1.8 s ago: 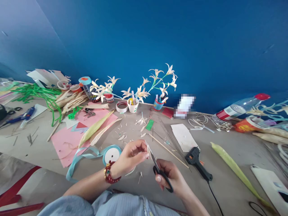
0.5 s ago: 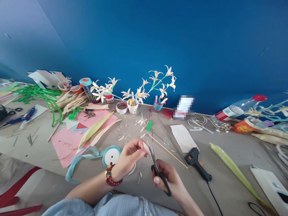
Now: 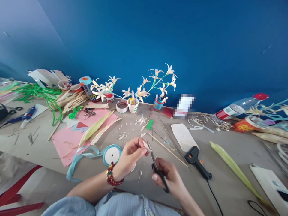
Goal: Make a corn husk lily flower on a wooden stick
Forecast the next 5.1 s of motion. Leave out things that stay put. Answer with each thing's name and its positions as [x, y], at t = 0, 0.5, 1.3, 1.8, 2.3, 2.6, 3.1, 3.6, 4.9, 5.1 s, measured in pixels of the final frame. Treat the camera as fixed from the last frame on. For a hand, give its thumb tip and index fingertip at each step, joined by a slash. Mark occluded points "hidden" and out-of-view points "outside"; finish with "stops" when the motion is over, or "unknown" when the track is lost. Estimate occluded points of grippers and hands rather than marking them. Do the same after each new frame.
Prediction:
black-handled scissors: [156, 168] [156, 168] [160, 166] [164, 172] [162, 174] stops
small corn husk petal: [146, 145] [146, 145] [149, 147] [151, 150] [156, 157] [152, 158] [151, 153] [150, 151] [152, 150] [152, 152]
left hand: [148, 148]/[143, 150] [149, 148]/[143, 149] [149, 148]/[146, 151] [151, 150]/[150, 153] [153, 158]/[152, 160] [150, 158]/[150, 159] [149, 153]/[150, 155] [145, 152]/[146, 156] [144, 149]/[149, 148] [150, 152]/[151, 157]
right hand: [153, 175]/[159, 176] [151, 176]/[161, 175] [159, 168]/[166, 169] [171, 177]/[170, 172] [159, 157]/[162, 161] [156, 154]/[155, 156] [155, 154]/[157, 156] [154, 153]/[155, 158] [160, 154]/[161, 161] [157, 154]/[159, 160]

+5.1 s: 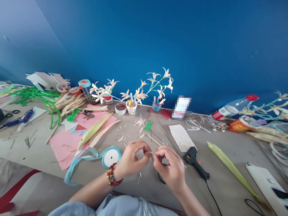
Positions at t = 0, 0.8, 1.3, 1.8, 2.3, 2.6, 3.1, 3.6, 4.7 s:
small corn husk petal: [151, 153] [150, 152] [150, 153] [148, 152] [142, 149] [146, 151] [146, 150] [147, 155] [150, 160]
left hand: [149, 153]/[150, 158] [145, 152]/[148, 155] [142, 155]/[145, 160] [143, 153]/[145, 158] [138, 151]/[139, 156] [140, 153]/[141, 159] [139, 152]/[143, 154] [142, 148]/[146, 156] [142, 151]/[140, 157]
right hand: [156, 155]/[157, 161] [154, 155]/[156, 159] [159, 151]/[160, 158] [151, 153]/[150, 159] [158, 154]/[156, 151] [151, 152]/[151, 158] [151, 152]/[150, 160] [152, 155]/[153, 161] [155, 154]/[157, 160]

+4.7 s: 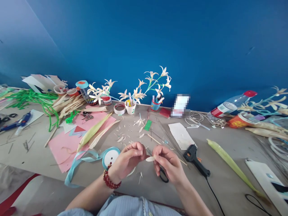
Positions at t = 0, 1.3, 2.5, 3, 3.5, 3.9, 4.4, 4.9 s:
left hand: [142, 151]/[140, 157] [149, 155]/[147, 157] [147, 158]/[145, 160] [148, 160]/[146, 161] [147, 157]/[146, 160] [147, 159]/[144, 162] [149, 162]/[145, 164] [146, 160]/[144, 161]
right hand: [155, 154]/[156, 159] [151, 154]/[153, 158] [153, 159]/[155, 162] [150, 159]/[154, 162] [154, 157]/[155, 160] [152, 160]/[154, 162] [150, 162]/[155, 164] [150, 161]/[152, 164]

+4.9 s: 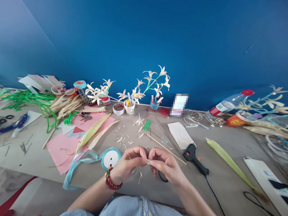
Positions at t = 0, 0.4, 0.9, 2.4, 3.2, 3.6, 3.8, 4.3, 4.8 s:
small corn husk petal: [148, 162] [148, 160] [148, 159] [141, 129] hidden hidden hidden hidden hidden
small corn husk offcut: hidden hidden hidden hidden [122, 139] [122, 140] [129, 143] [135, 157] hidden
left hand: [146, 160]/[144, 162] [145, 158]/[142, 162] [147, 159]/[144, 162] [139, 129]/[138, 131] [121, 141]/[120, 140] [124, 139]/[123, 141] [130, 143]/[129, 146] [138, 157]/[139, 159] [138, 140]/[137, 141]
right hand: [150, 161]/[152, 164] [156, 158]/[154, 162] [149, 161]/[154, 164] [159, 153]/[159, 160] [156, 160]/[156, 165] [156, 163]/[157, 168] [149, 160]/[146, 159] [141, 157]/[141, 161] [148, 148]/[147, 145]

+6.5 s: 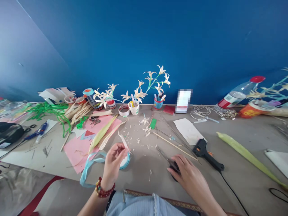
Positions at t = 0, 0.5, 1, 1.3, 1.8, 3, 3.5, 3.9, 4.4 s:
black-handled scissors: [171, 163] [173, 166] [155, 177] [155, 177] [155, 177] [157, 178] [158, 179] [159, 179] [160, 181]
long narrow corn husk strip: [124, 142] [134, 145] [136, 149] [138, 152] [139, 153] stops
left hand: [127, 148]/[127, 150] [136, 146]/[134, 147] [139, 149]/[138, 152] [143, 152]/[142, 156] [144, 154]/[143, 158] [146, 156]/[143, 160] [146, 156]/[144, 160] [148, 158]/[145, 162] [149, 162]/[146, 163]
right hand: [172, 166]/[173, 163] [179, 174]/[181, 174] [163, 190]/[156, 181] [162, 190]/[158, 180] [159, 187]/[159, 182] [159, 187]/[163, 186] [160, 189]/[165, 187] [160, 187]/[167, 186] [165, 191]/[166, 185]

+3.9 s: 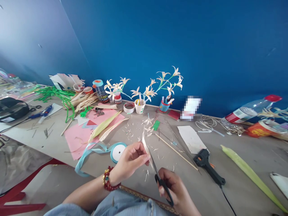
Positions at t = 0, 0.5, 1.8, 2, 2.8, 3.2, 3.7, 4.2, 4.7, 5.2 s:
black-handled scissors: [159, 178] [160, 180] [164, 182] [165, 183] [166, 182] [168, 187] [168, 188] [167, 186] [167, 182] [166, 182]
long narrow corn husk strip: [146, 146] [145, 148] [148, 148] [149, 148] [152, 158] [155, 166] [155, 168] [155, 165] [153, 161] [154, 154]
left hand: [151, 155]/[146, 158] [151, 159]/[147, 160] [155, 163]/[149, 163] [155, 164]/[149, 164] [152, 158]/[148, 159] [155, 169]/[150, 167] [156, 170]/[152, 168] [156, 163]/[151, 163] [159, 166]/[155, 163] [157, 156]/[154, 160]
right hand: [159, 186]/[165, 188] [165, 191]/[164, 187] [166, 194]/[169, 190] [168, 196]/[171, 191] [168, 194]/[172, 192] [176, 203]/[170, 196] [174, 205]/[171, 198] [171, 203]/[174, 197] [169, 194]/[170, 192] [169, 196]/[169, 192]

